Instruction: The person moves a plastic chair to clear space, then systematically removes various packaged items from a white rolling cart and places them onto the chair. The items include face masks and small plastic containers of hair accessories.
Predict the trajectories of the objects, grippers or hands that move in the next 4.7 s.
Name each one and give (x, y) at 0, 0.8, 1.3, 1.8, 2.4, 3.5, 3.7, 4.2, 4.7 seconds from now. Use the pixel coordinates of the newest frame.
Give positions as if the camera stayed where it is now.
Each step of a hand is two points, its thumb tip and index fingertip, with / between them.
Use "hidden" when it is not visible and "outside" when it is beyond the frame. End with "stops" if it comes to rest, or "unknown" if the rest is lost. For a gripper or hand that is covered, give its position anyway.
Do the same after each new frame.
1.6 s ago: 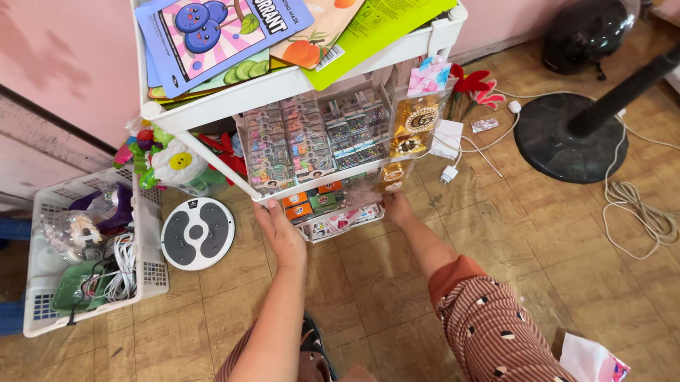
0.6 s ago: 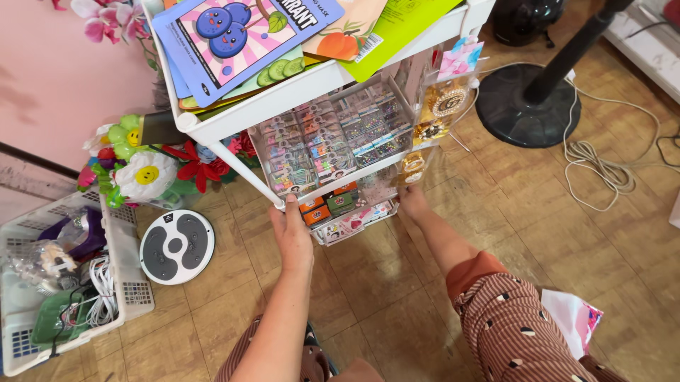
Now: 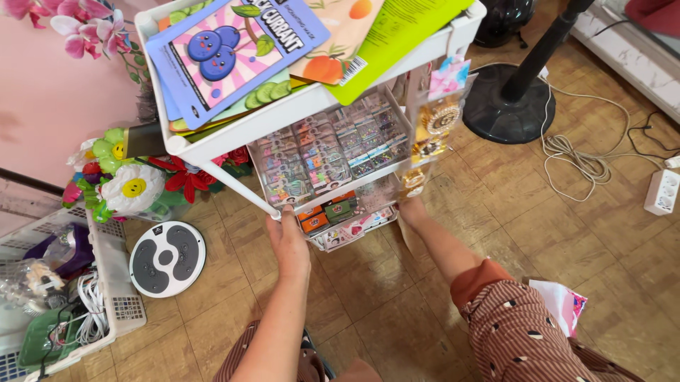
white tiered rolling cart: (324, 127) (342, 129) (344, 126) (350, 123) (401, 119) (442, 118) (435, 109) (414, 125) (414, 125)
left hand: (286, 209)/(284, 200) (302, 215)/(303, 208) (302, 214)/(303, 209) (304, 208)/(305, 203) (346, 194)/(347, 185) (370, 180)/(373, 177) (366, 179)/(371, 175) (370, 206)/(344, 184) (424, 252)/(412, 226)
right hand: (397, 195)/(392, 195) (407, 199)/(403, 198) (407, 199)/(404, 197) (414, 196)/(411, 200) (459, 204)/(456, 210) (474, 211)/(469, 213) (469, 218)/(476, 215) (516, 238)/(528, 210) (564, 280)/(574, 255)

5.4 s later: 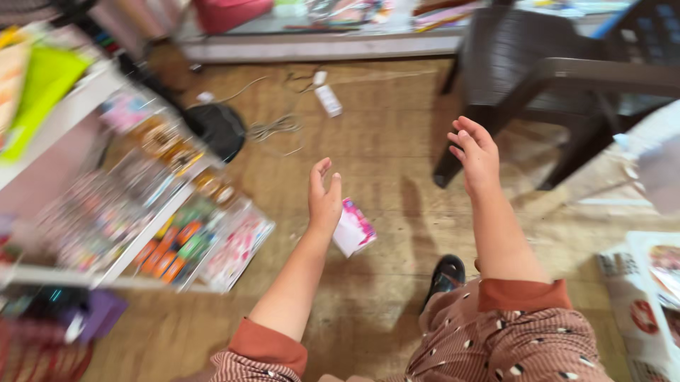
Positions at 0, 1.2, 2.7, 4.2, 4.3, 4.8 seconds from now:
dark brown plastic armchair: (547, 74) (607, 16) (421, 52) (418, 46) (424, 44) (433, 41)
metal ruler: hidden (618, 73) (618, 73) outside outside outside
left hand: (337, 175)/(328, 161) (459, 116)/(438, 114) (373, 162)/(342, 171) (398, 136)/(393, 118) stops
right hand: (463, 134)/(461, 120) (497, 95)/(510, 93) (522, 147)/(502, 109) outside outside outside

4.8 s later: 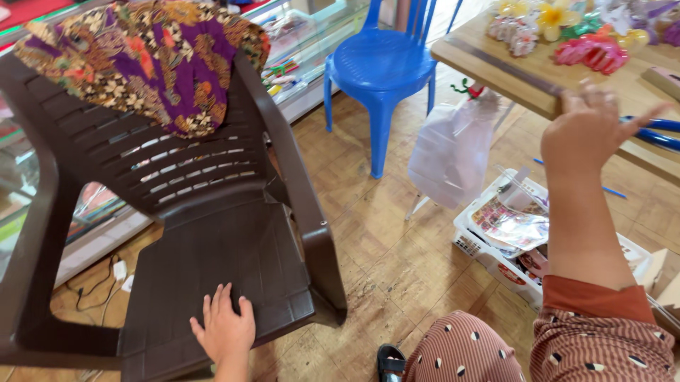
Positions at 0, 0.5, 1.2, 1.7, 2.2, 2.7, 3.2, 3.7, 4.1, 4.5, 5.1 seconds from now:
dark brown plastic armchair: (202, 223) (217, 238) (203, 259) (193, 275) (190, 291) stops
left hand: (242, 300)/(226, 285) (170, 306)/(116, 303) (88, 366)/outside outside outside outside outside outside outside outside outside
right hand: (577, 113)/(572, 97) (307, 252)/(333, 205) (314, 251)/(335, 211) (311, 244)/(326, 209) (292, 313)/(285, 300) outside outside outside outside outside outside

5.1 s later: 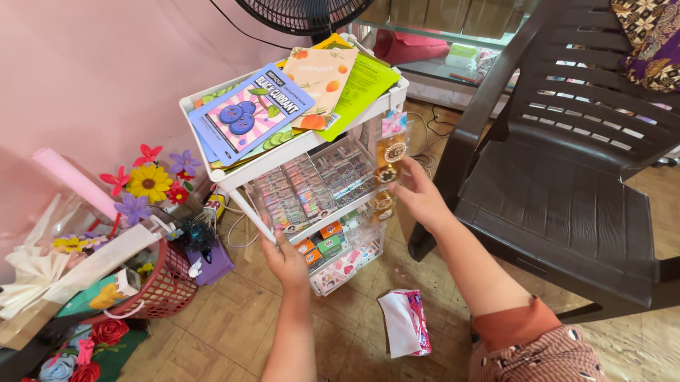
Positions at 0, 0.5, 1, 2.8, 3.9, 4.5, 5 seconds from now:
strip of gold hair accessories: (389, 161) (388, 167) (392, 171) hidden (529, 177) stops
right hand: (392, 185)/(398, 156) (399, 175)/(401, 156) (397, 119)/(406, 117) unknown

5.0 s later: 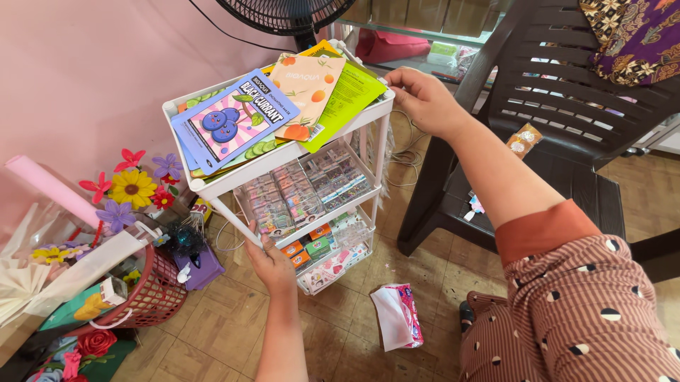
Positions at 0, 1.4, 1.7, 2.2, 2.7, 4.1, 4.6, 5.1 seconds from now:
white tiered rolling cart: (295, 172) (294, 171) (294, 170) (290, 170) (285, 171) (296, 187) (293, 178) (308, 188)
pink and white tissue pack: (397, 316) (397, 316) (397, 316) (397, 316) (397, 316) (418, 297) (433, 275) (433, 275)
strip of silver hair accessories: (388, 143) (409, 89) (465, 80) (573, 72) (509, 143) (499, 153) stops
left hand: (265, 237)/(252, 224) (264, 238)/(250, 225) (265, 237)/(252, 224) (264, 237)/(250, 224) (261, 236)/(247, 224) (279, 270)/(271, 260) (277, 268)/(274, 261) (278, 278)/(277, 271)
right hand: (390, 92)/(381, 88) (440, 13)/(436, 38) outside outside (476, 166)/(477, 165) (434, 288)/(435, 287) (374, 242)/(376, 238) (384, 260)/(385, 257)

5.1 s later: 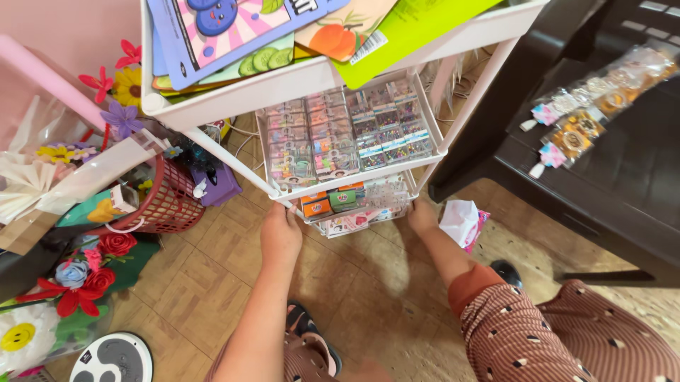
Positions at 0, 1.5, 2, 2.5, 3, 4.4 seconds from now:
white tiered rolling cart: (335, 111) (323, 143) (313, 154) (314, 153) (351, 139) (349, 148)
strip of packaged hair clips: hidden (495, 32) (484, 21) (549, 9) outside (629, 71)
left hand: (292, 207)/(291, 200) (210, 207)/(226, 190) (205, 221)/(241, 225) (201, 225)/(238, 228) (287, 199)/(248, 150) (308, 202)/(272, 167)
right hand: (409, 203)/(410, 200) (535, 44)/(531, 26) (482, 31)/(490, 42) outside/(545, 7) outside (534, 111)/(540, 115)

